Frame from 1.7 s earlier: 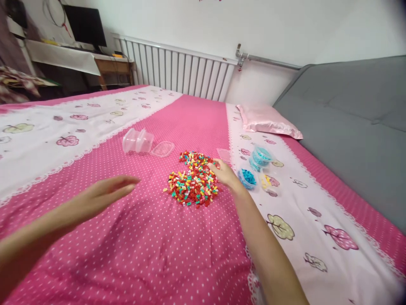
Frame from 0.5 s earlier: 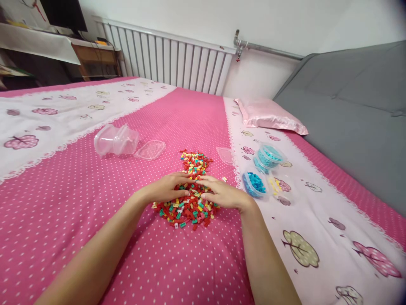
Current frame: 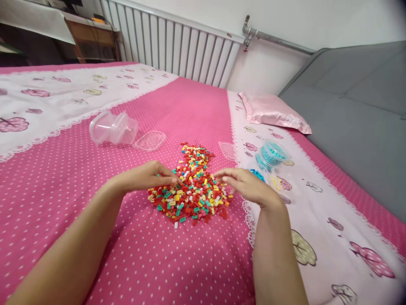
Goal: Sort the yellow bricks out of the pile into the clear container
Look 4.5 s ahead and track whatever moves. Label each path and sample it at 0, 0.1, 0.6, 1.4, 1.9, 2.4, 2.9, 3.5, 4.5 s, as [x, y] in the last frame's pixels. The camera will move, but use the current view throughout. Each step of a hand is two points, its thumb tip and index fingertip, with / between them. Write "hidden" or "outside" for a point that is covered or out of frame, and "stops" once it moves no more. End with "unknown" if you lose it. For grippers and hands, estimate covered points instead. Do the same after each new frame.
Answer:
pile of mixed colored bricks: [192, 191] [191, 191] [191, 191] [188, 196] [186, 194] [181, 199] stops
handful of blue bricks: hidden hidden hidden hidden hidden hidden hidden [201, 169] [189, 169]
left hand: [178, 181]/[175, 184] [176, 172]/[176, 176] [180, 177]/[183, 171] [173, 187]/[177, 180] [172, 173]/[175, 169] [172, 174]/[174, 171] [176, 175]/[181, 175] [174, 179]/[179, 180] [181, 163]/[180, 161]
right hand: [223, 178]/[212, 177] [227, 173]/[219, 170] [205, 176]/[205, 173] [208, 188]/[205, 188] [199, 186]/[194, 183] [209, 181]/[205, 180] [206, 181]/[204, 182] [201, 169]/[203, 170] [195, 167]/[190, 165]

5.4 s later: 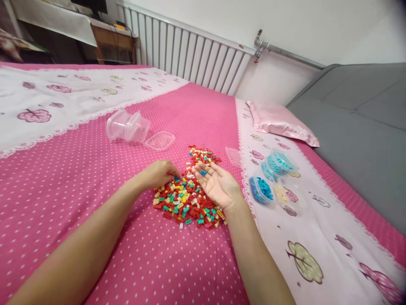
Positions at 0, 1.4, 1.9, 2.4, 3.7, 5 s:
handful of blue bricks: [203, 173] [195, 175] [203, 173] [201, 173] [205, 176] [195, 179]
left hand: [171, 177]/[180, 178] [189, 160]/[191, 157] [174, 177]/[181, 178] [172, 178]/[174, 179] [161, 181]/[168, 182] [193, 165]/[199, 160]
right hand: [210, 164]/[202, 162] [205, 166]/[193, 163] [212, 164]/[201, 160] [210, 165]/[200, 161] [209, 165]/[200, 163] [204, 167]/[194, 164]

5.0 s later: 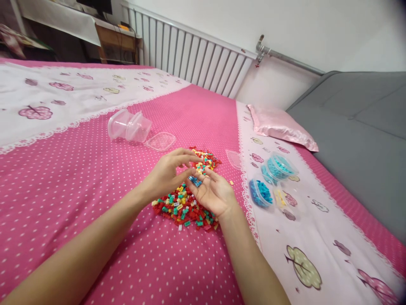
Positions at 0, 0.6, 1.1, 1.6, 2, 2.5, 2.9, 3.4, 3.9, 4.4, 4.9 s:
handful of blue bricks: [195, 180] [206, 177] [205, 177] [204, 177] [217, 174] [227, 170] [188, 186] [154, 163] [155, 165] [163, 165] [170, 168]
left hand: [194, 167]/[200, 162] [180, 185]/[183, 185] [176, 187]/[187, 187] [185, 180]/[186, 180] [186, 173]/[188, 173] [184, 170]/[191, 170] [187, 173]/[193, 170] [152, 157]/[155, 152] [153, 158]/[157, 154] [157, 156]/[167, 151] [164, 157]/[178, 156]
right hand: [204, 168]/[194, 165] [213, 166]/[202, 163] [211, 167]/[201, 163] [211, 167]/[201, 164] [226, 164]/[217, 160] [238, 163]/[234, 158] [207, 167]/[190, 165] [205, 159]/[201, 158] [219, 183]/[212, 182] [207, 180]/[202, 177] [209, 166]/[209, 165]

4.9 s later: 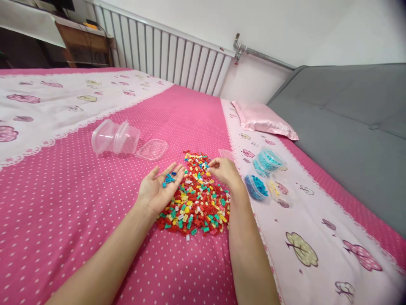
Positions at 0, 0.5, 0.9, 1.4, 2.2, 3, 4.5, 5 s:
right hand: [207, 170]/[207, 169] [204, 163]/[200, 160] [200, 180]/[196, 177] [201, 161]/[198, 157] [201, 172]/[193, 169] [199, 176]/[199, 175] [214, 176]/[207, 173] [212, 185]/[206, 182]

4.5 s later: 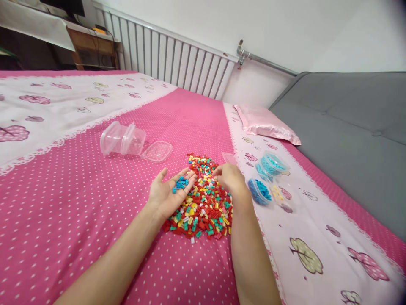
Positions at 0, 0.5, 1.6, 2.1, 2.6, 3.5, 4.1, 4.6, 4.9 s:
left hand: [169, 169]/[187, 169] [169, 169]/[187, 169] [165, 169]/[182, 169] stops
right hand: [218, 178]/[212, 176] [216, 188]/[210, 184] [215, 157]/[216, 152] [199, 179]/[196, 175] [216, 167]/[210, 159] [205, 168]/[199, 164] [204, 171]/[197, 168] [203, 170]/[197, 169] [204, 167]/[201, 165]

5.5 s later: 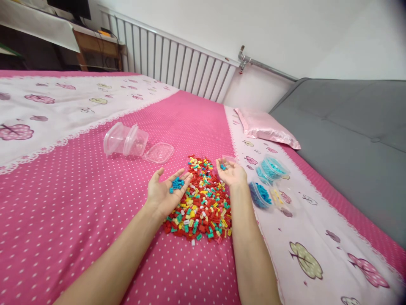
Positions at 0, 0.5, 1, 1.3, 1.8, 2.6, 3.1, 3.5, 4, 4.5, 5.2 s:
handful of blue bricks: [177, 184] [179, 186] [178, 184] [175, 184] [176, 184] [177, 184] [177, 184] [177, 185] [179, 184] [175, 184] [169, 183]
left hand: [165, 169]/[182, 170] [168, 170]/[186, 171] [171, 175]/[182, 169] [171, 177]/[179, 170] [172, 175]/[180, 170] stops
right hand: [228, 162]/[228, 158] [226, 149]/[215, 147] [219, 144]/[203, 147] [214, 161]/[211, 158] [209, 180]/[204, 176] [210, 172]/[204, 171] [205, 176]/[201, 174] [208, 160]/[210, 159] [189, 167]/[186, 162] [214, 163]/[215, 157] [221, 172]/[215, 168]

